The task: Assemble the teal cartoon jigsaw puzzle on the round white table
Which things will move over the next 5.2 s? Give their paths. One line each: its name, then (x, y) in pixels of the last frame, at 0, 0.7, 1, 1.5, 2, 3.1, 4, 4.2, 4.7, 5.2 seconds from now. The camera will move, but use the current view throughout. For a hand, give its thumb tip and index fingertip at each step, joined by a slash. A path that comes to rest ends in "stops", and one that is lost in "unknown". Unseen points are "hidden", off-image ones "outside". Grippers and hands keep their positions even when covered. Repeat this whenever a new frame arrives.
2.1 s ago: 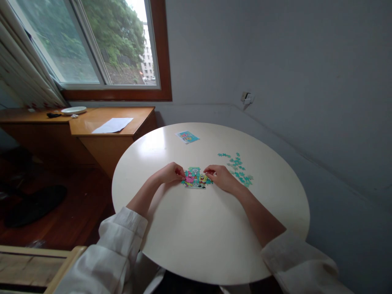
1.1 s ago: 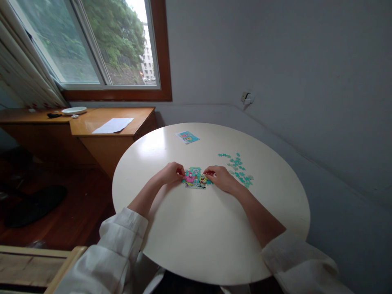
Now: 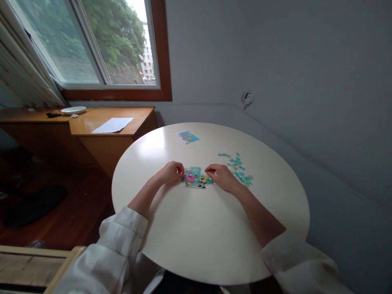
right hand: (208, 173)/(204, 173) (209, 172)/(205, 173) (209, 172)/(206, 173) (210, 172)/(207, 173) (212, 175)/(208, 177) (238, 163)/(235, 162) (245, 169)/(241, 168) (244, 169)/(241, 168) (243, 169)/(243, 168) (243, 167)/(243, 165)

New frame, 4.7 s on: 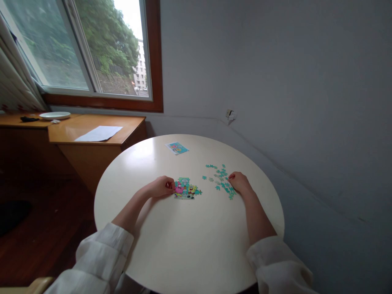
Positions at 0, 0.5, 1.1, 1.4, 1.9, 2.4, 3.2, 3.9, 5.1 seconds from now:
teal jigsaw piece: (229, 179) (229, 176) (208, 172) (199, 176) (197, 180) (196, 180) (196, 181) (198, 185) (197, 186)
right hand: (229, 180)/(228, 179) (229, 178)/(228, 176) (209, 174)/(207, 174) (201, 178)/(198, 177) (197, 181)/(196, 181) (197, 182)/(194, 182) (197, 182)/(195, 182) (200, 187)/(198, 188) (199, 187)/(196, 185)

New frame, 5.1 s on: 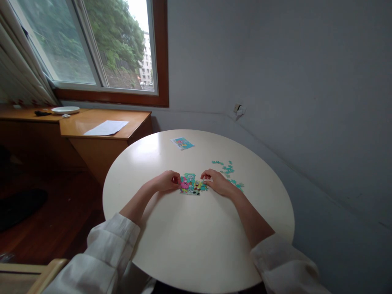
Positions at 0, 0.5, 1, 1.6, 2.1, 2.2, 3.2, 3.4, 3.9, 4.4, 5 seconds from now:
left hand: (179, 187)/(177, 186) (178, 187)/(177, 186) (179, 187)/(177, 186) (181, 185)/(177, 185) (178, 176)/(177, 177) (176, 173)/(176, 174) (176, 178)/(178, 179) stops
right hand: (205, 182)/(201, 180) (205, 182)/(202, 182) (205, 182)/(201, 182) (205, 181)/(202, 181) (206, 180)/(201, 181) (206, 180)/(201, 181) (210, 175)/(205, 177) (224, 169)/(218, 169) (238, 170)/(232, 169) (223, 172)/(222, 168) (216, 175)/(218, 173)

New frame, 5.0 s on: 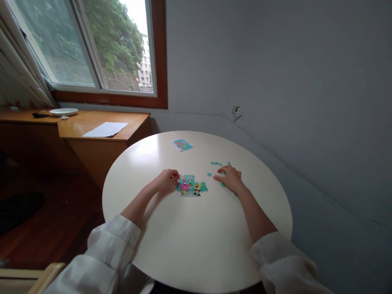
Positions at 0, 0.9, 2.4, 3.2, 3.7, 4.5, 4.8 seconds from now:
pale green jigsaw piece: (215, 176) (215, 176) (203, 189) (202, 191) stops
right hand: (215, 176)/(218, 174) (215, 178)/(215, 174) (202, 190)/(205, 189) (202, 191)/(204, 191) stops

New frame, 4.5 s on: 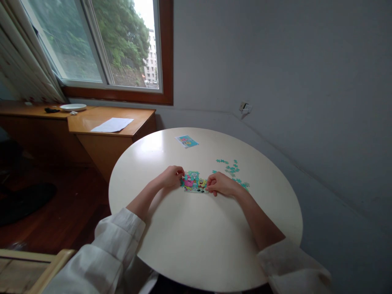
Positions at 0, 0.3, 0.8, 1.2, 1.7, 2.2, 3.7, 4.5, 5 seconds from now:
left hand: (180, 175)/(184, 178) (180, 175)/(184, 178) (179, 175)/(183, 177) (180, 174)/(184, 177) (180, 174)/(184, 178) (180, 174)/(184, 177) (181, 172)/(183, 176) (192, 192)/(196, 174) (197, 182)/(199, 168)
right hand: (206, 191)/(209, 190) (206, 191)/(210, 190) (205, 185)/(211, 185) (210, 178)/(215, 182) (211, 176)/(217, 181) (210, 175)/(217, 180) (211, 175)/(218, 180) (248, 187)/(248, 186) (249, 184)/(250, 185)

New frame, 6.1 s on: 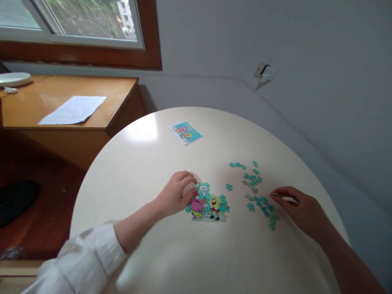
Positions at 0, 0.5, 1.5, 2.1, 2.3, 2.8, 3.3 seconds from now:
partly assembled cartoon jigsaw puzzle: (206, 203) (206, 203) (206, 203) (206, 203) (206, 203) (206, 196) (208, 193)
teal and green jigsaw piece: (271, 195) (218, 177) (205, 194) (204, 193) (201, 197) (194, 200) (195, 203)
left hand: (194, 189)/(198, 189) (207, 210)/(209, 203) (202, 199)/(204, 198) (203, 200)/(203, 200) (201, 200)/(203, 200) (195, 203)/(194, 205) (197, 205)/(195, 208)
right hand: (268, 194)/(272, 195) (217, 179)/(213, 173) (206, 192)/(205, 188) (207, 190)/(206, 187) (208, 188)/(207, 187) (210, 185)/(207, 186) (212, 183)/(209, 183)

